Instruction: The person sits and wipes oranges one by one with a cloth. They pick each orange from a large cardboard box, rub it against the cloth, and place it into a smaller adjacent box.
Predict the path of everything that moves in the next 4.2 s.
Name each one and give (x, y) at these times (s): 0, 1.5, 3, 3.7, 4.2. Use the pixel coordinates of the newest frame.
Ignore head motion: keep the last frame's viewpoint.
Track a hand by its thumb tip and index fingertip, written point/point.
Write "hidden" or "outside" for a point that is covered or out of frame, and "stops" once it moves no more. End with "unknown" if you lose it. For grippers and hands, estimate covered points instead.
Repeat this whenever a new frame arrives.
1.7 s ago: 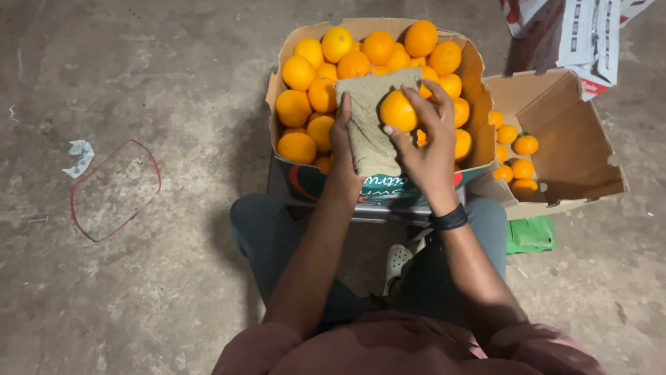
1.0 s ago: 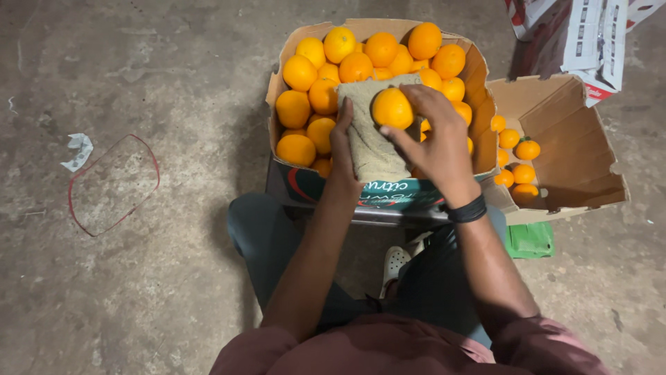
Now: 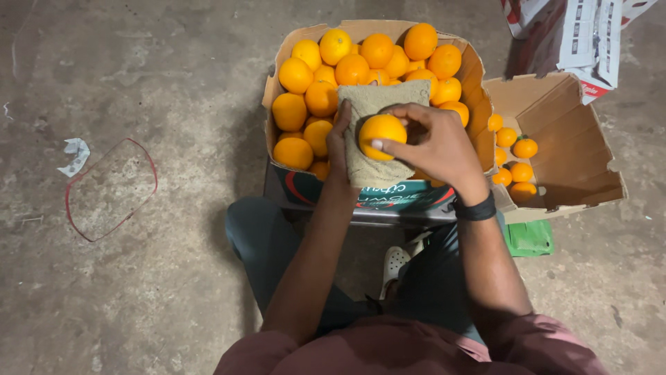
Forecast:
beige cloth: (381, 130) (376, 134) (372, 124) (367, 119) (376, 126)
orange: (382, 136) (382, 122) (584, 128) hidden hidden
orange: (455, 147) (455, 147) (455, 147) (450, 150) (444, 127)
right hand: (378, 143)/(391, 103) (391, 112)/(397, 94) (577, 128)/(585, 131) (462, 145)/(451, 121) (450, 148)/(446, 110)

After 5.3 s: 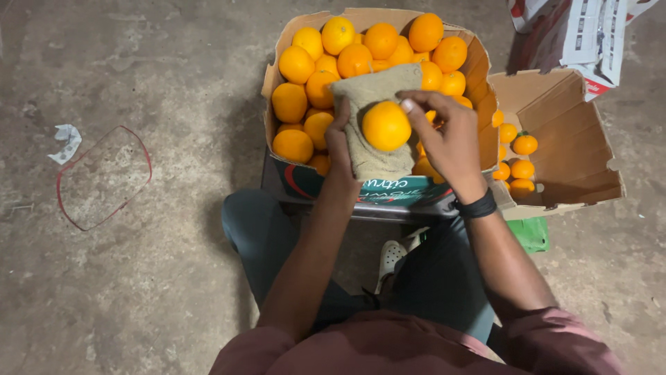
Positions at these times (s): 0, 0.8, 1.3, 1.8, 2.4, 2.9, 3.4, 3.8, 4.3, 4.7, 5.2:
beige cloth: (379, 119) (381, 124) (384, 121) (379, 125) (382, 127) (386, 126) (388, 129) (387, 129) (386, 127) (387, 129) (394, 132)
orange: (386, 125) (393, 116) (381, 150) (389, 108) (389, 112) (386, 134) (394, 130) (385, 115) (379, 137) (393, 115) (388, 153)
left hand: (344, 101)/(369, 88) (346, 100)/(372, 88) (347, 101)/(375, 93) (343, 98)/(370, 86) (345, 100)/(376, 89) (345, 99)/(381, 92) (345, 100)/(375, 89) (345, 100)/(374, 89) (347, 98)/(378, 90) (350, 98)/(381, 89) (353, 98)/(388, 90)
right hand: (405, 113)/(401, 102) (398, 111)/(406, 94) (388, 167)/(377, 123) (386, 136)/(398, 87) (390, 125)/(401, 91) (391, 138)/(396, 113) (380, 150)/(390, 108) (402, 115)/(411, 91) (381, 164)/(384, 112) (399, 126)/(406, 93) (392, 156)/(396, 131)

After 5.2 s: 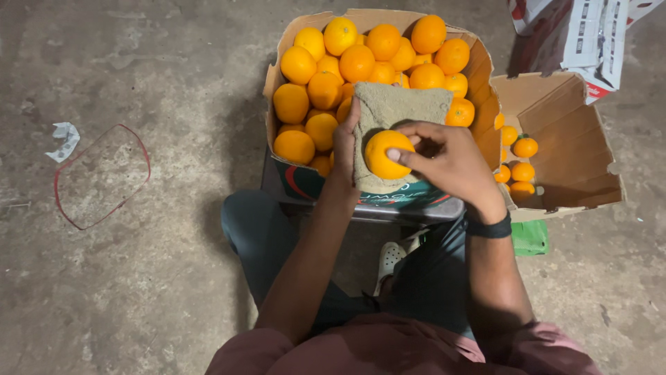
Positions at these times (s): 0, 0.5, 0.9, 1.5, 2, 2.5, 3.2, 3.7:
orange: (389, 154) (407, 114) (392, 136) (406, 104) (398, 122) (396, 108) (397, 124) (397, 108)
right hand: (393, 157)/(398, 132) (399, 139)/(416, 94) (401, 139)/(399, 114) (398, 132)/(409, 80) (397, 141)/(409, 98) (398, 133)/(402, 92) (396, 149)/(402, 99) (395, 138)/(397, 98)

